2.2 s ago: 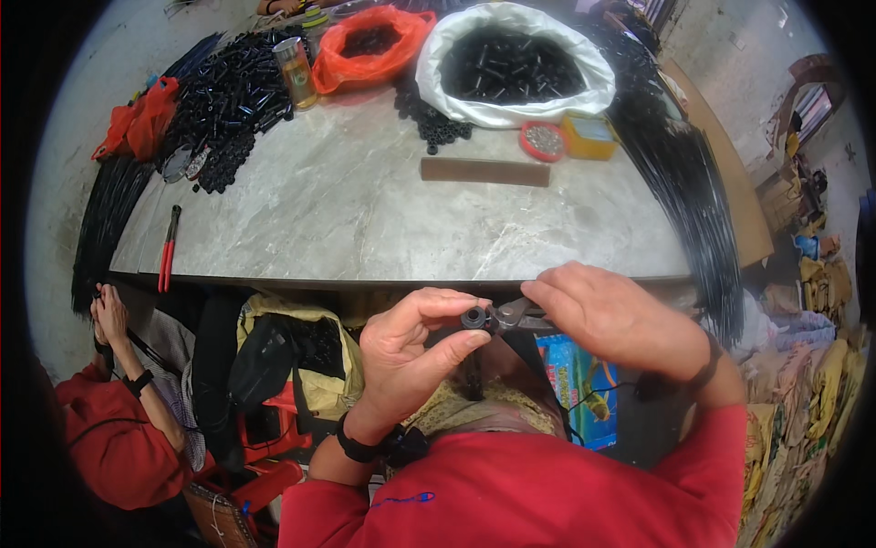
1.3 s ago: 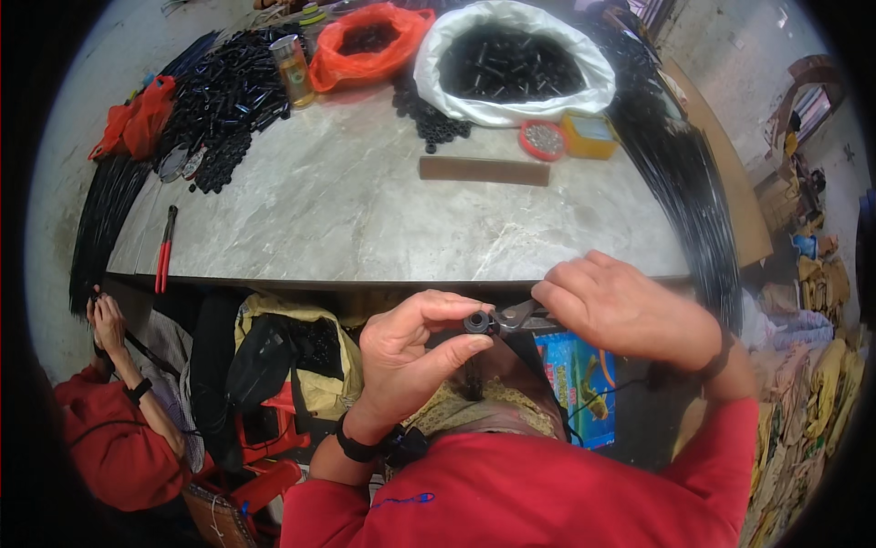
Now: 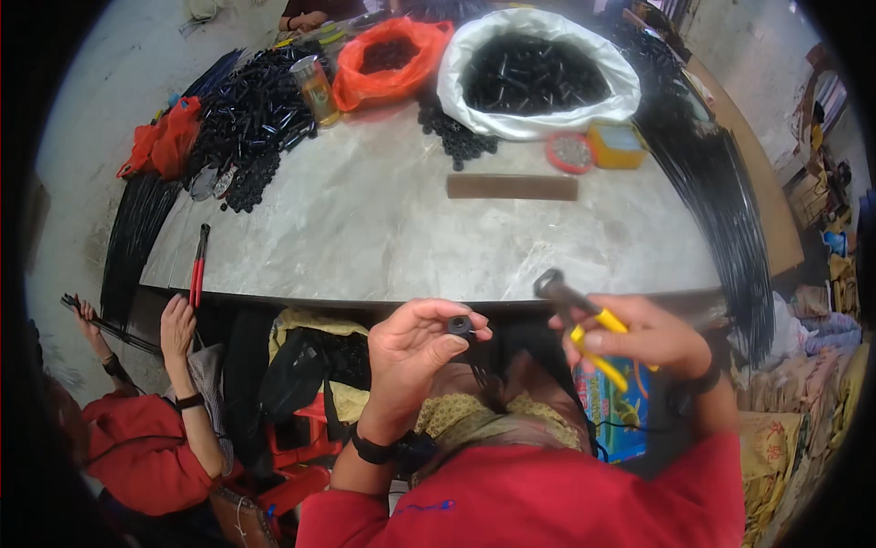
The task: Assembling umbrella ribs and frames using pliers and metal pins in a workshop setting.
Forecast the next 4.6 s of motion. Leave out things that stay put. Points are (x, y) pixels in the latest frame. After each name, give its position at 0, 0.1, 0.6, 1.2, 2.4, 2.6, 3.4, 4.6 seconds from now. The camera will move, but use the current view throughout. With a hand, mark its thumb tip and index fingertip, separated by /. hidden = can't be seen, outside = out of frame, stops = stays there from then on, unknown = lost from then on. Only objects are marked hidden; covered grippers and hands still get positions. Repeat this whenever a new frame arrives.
yellow-handled pliers: (586, 323) (560, 366) (545, 419) (560, 421) (543, 408) (543, 407) (626, 221) (634, 234)
black umbrella frame: (471, 351) (475, 359) (487, 383) (495, 384) (497, 383) (497, 384) (486, 364) (480, 369)
left hand: (466, 338)/(460, 309) (468, 350)/(466, 319) (487, 376)/(484, 343) (496, 376)/(501, 346) (502, 379)/(501, 347) (502, 378)/(497, 349) (472, 354)/(457, 323) (464, 358)/(447, 326)
right hand: (589, 337)/(561, 321) (568, 382)/(539, 370) (565, 419)/(539, 412) (575, 419)/(558, 418) (557, 424)/(554, 414) (555, 424)/(552, 413) (628, 237)/(637, 220) (574, 265)/(569, 255)

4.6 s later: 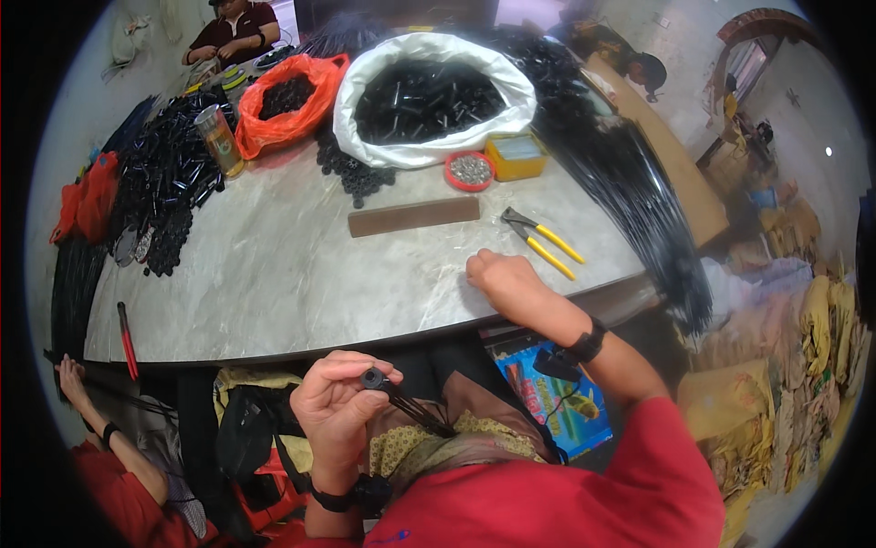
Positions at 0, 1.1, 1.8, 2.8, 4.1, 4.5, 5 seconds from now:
yellow-handled pliers: (539, 240) (539, 240) (539, 240) (539, 240) (539, 240) (535, 230) (490, 376)
right hand: (486, 281)/(480, 272) (408, 379)/(405, 369) unknown

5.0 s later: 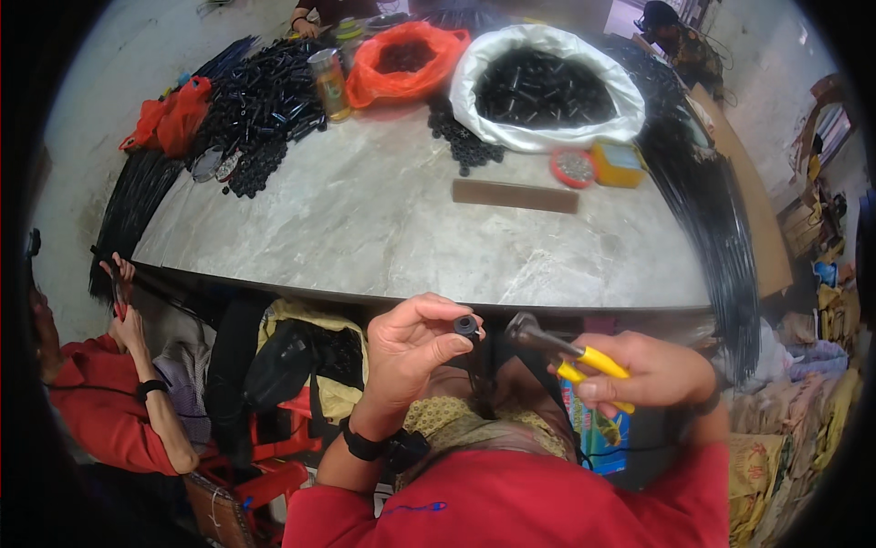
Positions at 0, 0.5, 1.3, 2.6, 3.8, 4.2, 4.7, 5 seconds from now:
yellow-handled pliers: (569, 356) (553, 364) (561, 362) (562, 348) (545, 343) (543, 346) (528, 353) (518, 359)
right hand: (583, 387)/(568, 376) (563, 398)/(566, 390) (583, 394)/(555, 376) (583, 380)/(588, 368) (550, 370)/(555, 365) (547, 372)/(548, 368) (527, 378)/(532, 377) (513, 382)/(518, 374)

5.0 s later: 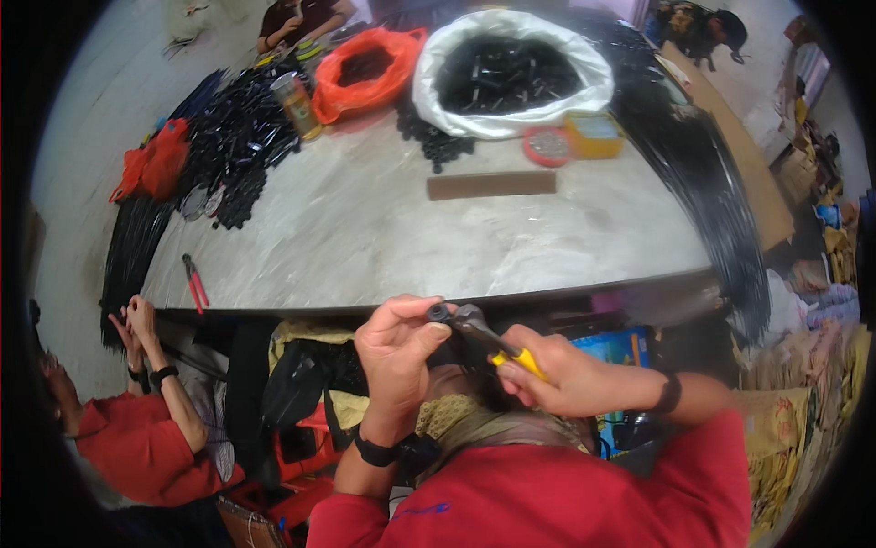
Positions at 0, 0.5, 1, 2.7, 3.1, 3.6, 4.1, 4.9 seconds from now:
yellow-handled pliers: (501, 349) (592, 202) (607, 224) stops
black umbrella frame: (457, 345) (441, 351) (404, 374) (692, 339) (705, 360) (705, 421) (713, 444) (652, 418)
left hand: (447, 327)/(437, 305) (487, 367)/(479, 352) (357, 373)/(360, 349) (610, 354)/(618, 335) (661, 366)/(662, 365) (667, 361)/(670, 353) (646, 405)/(651, 397) (623, 407)/(611, 410)
right hand: (501, 372)/(507, 364) (596, 217)/(611, 210) (547, 350)/(538, 356) (768, 233)/(758, 236) (784, 279)/(780, 286) (801, 371)/(793, 378) (805, 414)/(797, 426) (646, 447)/(677, 407)

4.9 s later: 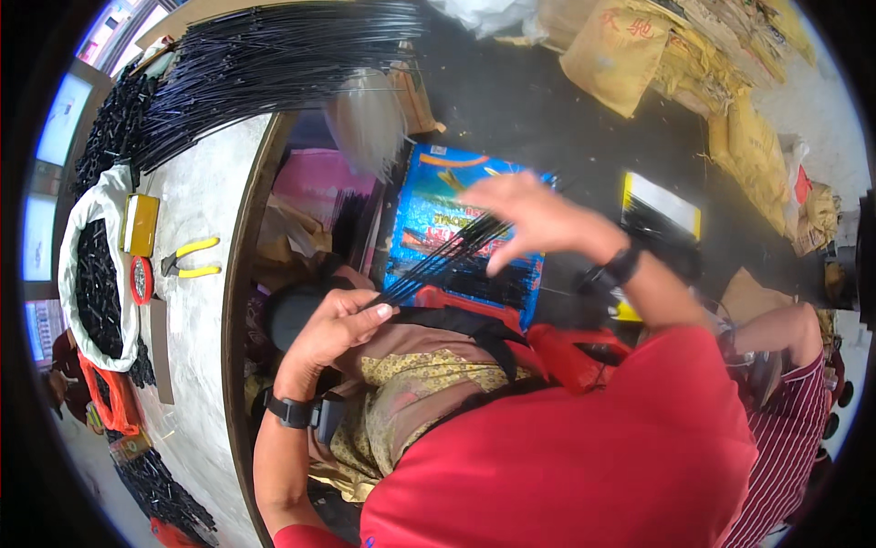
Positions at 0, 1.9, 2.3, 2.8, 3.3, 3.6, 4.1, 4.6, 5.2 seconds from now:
bunch of black umbrella ribs: hidden hidden hidden hidden hidden (207, 81) (182, 81) (186, 156) (209, 186)
left hand: (390, 309)/(396, 315) (290, 394)/(280, 375) (288, 411)/(280, 389) (296, 373)/(294, 343) (275, 321)/(281, 296) (255, 283)/(267, 266) (242, 271)/(253, 258) (216, 148)/(246, 131) (234, 177)/(245, 172)
right hand: (494, 266)/(467, 198) (458, 258)/(462, 246) (292, 212)/(295, 191) (254, 107)/(257, 77) (255, 101)/(265, 84) (229, 87)/(254, 75) (207, 70)/(228, 77) (193, 140)/(233, 158) (209, 134)/(244, 144)

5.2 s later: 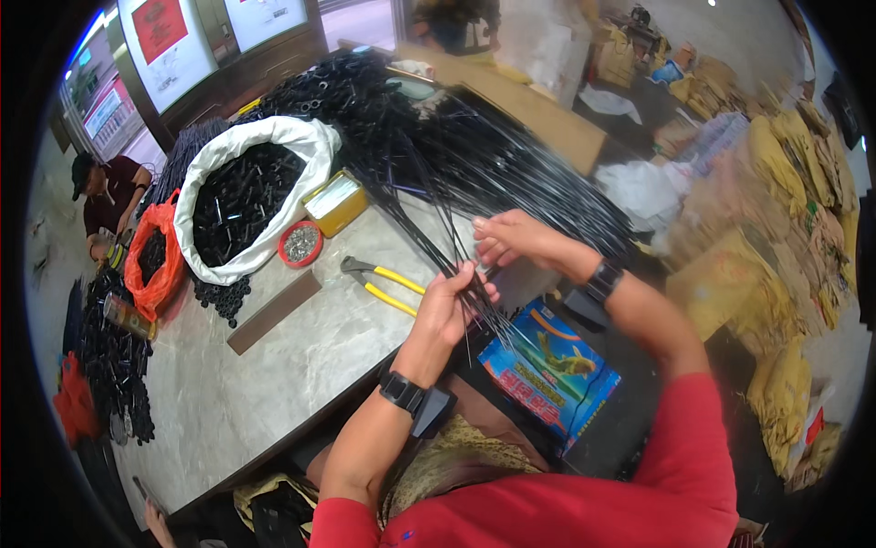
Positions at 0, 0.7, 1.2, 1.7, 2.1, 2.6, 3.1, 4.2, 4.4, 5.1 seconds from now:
bunch of black umbrella ribs: (438, 249) (431, 265) (428, 265) (427, 266) (423, 265) (428, 267) (429, 270) (427, 266) (426, 250) (450, 197)
left hand: (468, 264)/(474, 265) (452, 271)/(459, 273) (443, 272)/(461, 271) (443, 282)/(451, 271) (442, 286)/(449, 274) (443, 282)/(455, 276) (440, 284)/(449, 282) (437, 277)/(453, 277) (446, 271)/(460, 278) (457, 200)/(456, 222)
right hand: (476, 220)/(480, 242) (451, 223)/(463, 228) (436, 236)/(451, 243) (438, 231)/(441, 240) (448, 216)/(439, 234) (422, 248)/(437, 249) (426, 250)/(437, 251) (428, 249)/(437, 254) (444, 229)/(450, 243) (493, 182)/(512, 179)

